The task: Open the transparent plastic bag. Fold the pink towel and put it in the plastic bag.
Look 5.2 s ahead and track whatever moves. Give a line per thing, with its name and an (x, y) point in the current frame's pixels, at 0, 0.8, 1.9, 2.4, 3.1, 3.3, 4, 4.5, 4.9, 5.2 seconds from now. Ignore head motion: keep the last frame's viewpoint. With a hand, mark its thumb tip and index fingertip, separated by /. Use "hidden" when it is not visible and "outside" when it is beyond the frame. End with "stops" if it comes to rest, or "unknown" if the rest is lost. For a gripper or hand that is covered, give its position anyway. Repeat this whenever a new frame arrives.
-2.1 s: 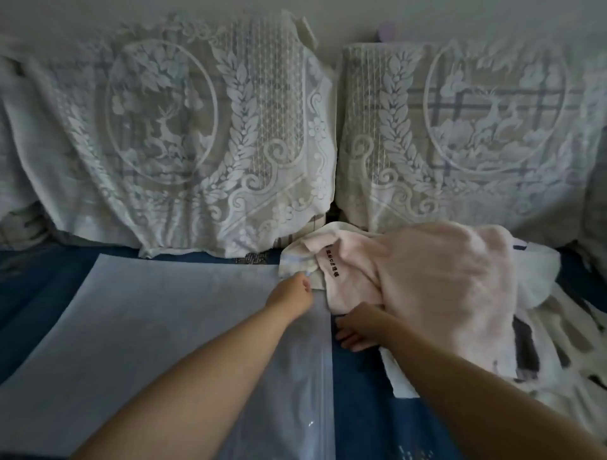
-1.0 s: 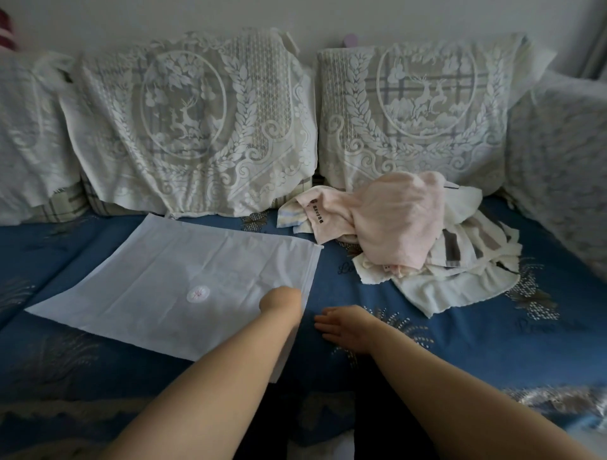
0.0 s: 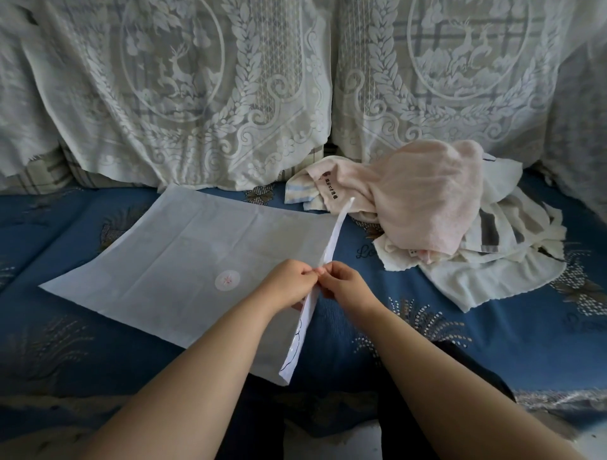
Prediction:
transparent plastic zip bag: (213, 266) (217, 254) (190, 270) (173, 271) stops
pink towel: (417, 197) (417, 197) (417, 197) (417, 197) (405, 192) (395, 226) (378, 285) (384, 287) (407, 264) (446, 238)
left hand: (315, 271)/(307, 285) (298, 255)/(302, 248) (265, 175)/(260, 159) (273, 190)/(245, 152) (396, 216)/(411, 250) (390, 248)/(391, 255) (371, 291)/(353, 268) (348, 249)/(345, 242) (375, 129)/(359, 156) (359, 73)/(379, 81)
right hand: (316, 271)/(319, 280) (349, 274)/(342, 280) (337, 273)/(336, 257) (303, 282)/(292, 269) (431, 209)/(433, 215) (394, 292)/(400, 295) (390, 260)/(397, 255) (416, 269)/(421, 283) (532, 259)/(498, 268) outside

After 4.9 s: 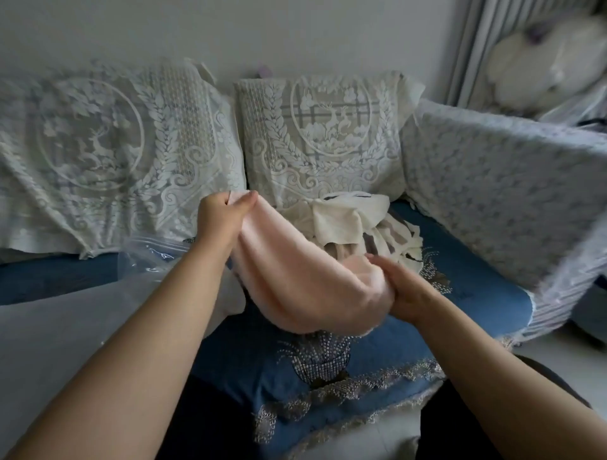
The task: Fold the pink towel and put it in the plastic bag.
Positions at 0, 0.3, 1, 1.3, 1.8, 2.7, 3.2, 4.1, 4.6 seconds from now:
transparent plastic zip bag: (85, 322) (85, 322) (85, 322) (85, 322) (85, 322) (85, 322) (85, 322) (85, 322) (74, 351)
pink towel: (303, 280) (320, 260) (326, 288) (318, 193) (326, 338) (315, 293) (317, 301) (308, 270) (223, 321)
left hand: (252, 189)/(245, 207) (228, 161)/(243, 163) (219, 159)/(221, 147) (220, 124)/(214, 114) (229, 385)/(214, 377) (266, 335)/(276, 305) (272, 315)/(259, 324) (183, 253)/(148, 230) (169, 288)/(170, 272)
right hand: (361, 258)/(346, 268) (422, 204)/(402, 207) (410, 178)/(395, 169) (409, 108)/(404, 110) (427, 370)/(437, 371) (357, 326)/(345, 298) (361, 314)/(374, 298) (316, 263)/(322, 259) (251, 345)/(221, 333)

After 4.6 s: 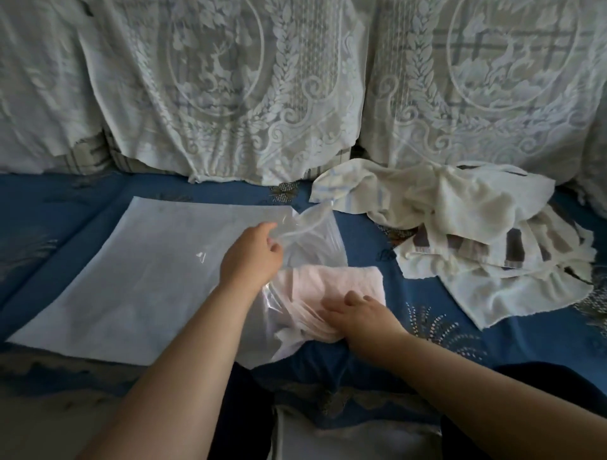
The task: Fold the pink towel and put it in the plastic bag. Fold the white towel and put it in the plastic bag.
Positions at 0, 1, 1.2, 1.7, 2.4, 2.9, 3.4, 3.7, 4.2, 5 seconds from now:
transparent plastic zip bag: (180, 280) (180, 270) (172, 275) (189, 269) (192, 271) (198, 269) stops
pink towel: (327, 296) (301, 274) (267, 271) (276, 271) (263, 259) stops
white towel with blue lines: (441, 197) (441, 197) (441, 197) (441, 197) (441, 197) (449, 199) (448, 199) (412, 287) (394, 305) (422, 306)
left hand: (272, 239)/(274, 222) (287, 242)/(283, 263) (265, 227)/(272, 247) (285, 218)/(295, 228) (273, 217)/(284, 227) (274, 194)/(274, 186) (394, 201)/(406, 240) (392, 257)/(388, 262) (394, 255)/(404, 258) (458, 181)/(490, 215)
right hand: (346, 326)/(315, 302) (312, 267)/(316, 270) (273, 270)/(269, 263) (308, 277)/(312, 288) (291, 278)/(296, 288) (443, 247)/(443, 229) (429, 212)/(432, 208) (390, 339)/(387, 338) (402, 242)/(390, 256) (509, 267)/(445, 262)

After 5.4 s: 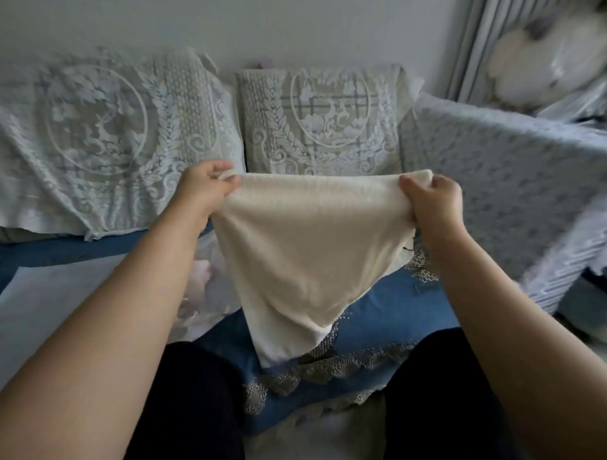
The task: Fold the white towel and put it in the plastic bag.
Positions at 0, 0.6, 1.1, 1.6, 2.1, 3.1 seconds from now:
white towel with blue lines: (303, 247) (301, 267) (314, 261) (329, 194) (317, 295) (324, 277)
left hand: (236, 177)/(235, 168) (210, 175)/(237, 181) (215, 116)/(209, 103) (218, 137)/(218, 134) (235, 310)/(228, 310) (283, 268)/(280, 272)
right hand: (402, 174)/(406, 184) (397, 220)/(396, 216) (417, 124)/(420, 120) (417, 131)/(420, 124) (410, 328)/(411, 326) (367, 272)/(369, 276)

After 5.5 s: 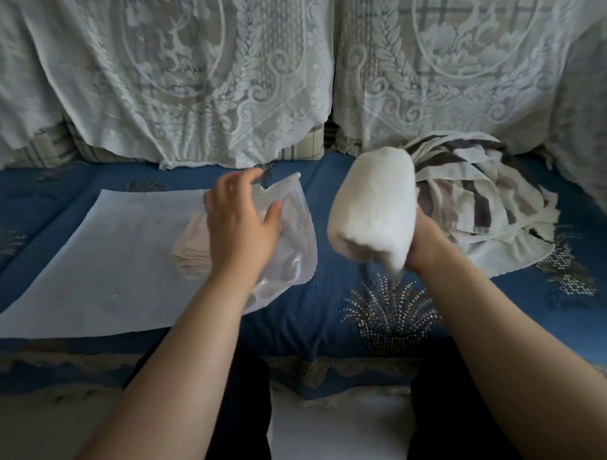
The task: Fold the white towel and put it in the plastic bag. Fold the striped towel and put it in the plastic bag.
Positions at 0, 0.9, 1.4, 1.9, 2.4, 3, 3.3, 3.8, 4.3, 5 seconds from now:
transparent plastic zip bag: (161, 261) (159, 254) (160, 258) (173, 258) (182, 261) (194, 260) stops
white towel with blue lines: (375, 209) (295, 231) (201, 281) (253, 273) stops
brown striped towel: (469, 185) (469, 185) (469, 185) (469, 185) (469, 185) (474, 181) (450, 252) (440, 274) (450, 282) (507, 189)
left hand: (276, 200)/(257, 173) (256, 221)/(253, 236) (283, 216)/(289, 226) (272, 210)/(277, 213) (300, 204)/(308, 216) (383, 206)/(380, 198) (383, 210)/(390, 237) (443, 276)/(412, 251) (402, 235)/(408, 249) outside
right hand: (390, 201)/(372, 208) (304, 241)/(294, 237) (258, 297)/(251, 298) (247, 290)/(235, 293) (389, 215)/(381, 213) (429, 175)/(430, 190) (397, 294)/(397, 310) (453, 268)/(455, 270) (534, 230)/(519, 253) outside

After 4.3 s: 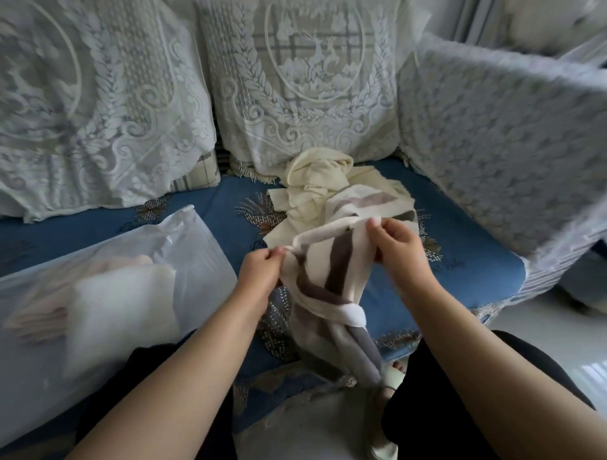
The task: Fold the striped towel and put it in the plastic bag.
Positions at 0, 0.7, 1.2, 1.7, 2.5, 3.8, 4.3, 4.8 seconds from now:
transparent plastic zip bag: (81, 318) (81, 318) (81, 318) (81, 318) (81, 318) (81, 318) (81, 318) (27, 339)
brown striped towel: (332, 275) (331, 198) (313, 190) (309, 190) (338, 103) (324, 245) (308, 259) (213, 225)
left hand: (280, 243)/(289, 254) (156, 41)/(127, 38) (89, 15)/outside outside (183, 100)/(188, 61) (301, 273)/(298, 263) (265, 231)/(273, 224) (170, 252)/(158, 230)
right hand: (366, 220)/(361, 240) (550, 14)/(531, 9) outside outside (526, 62)/(531, 32) (357, 272)/(353, 264) (324, 243)/(322, 241) (231, 270)/(226, 253)

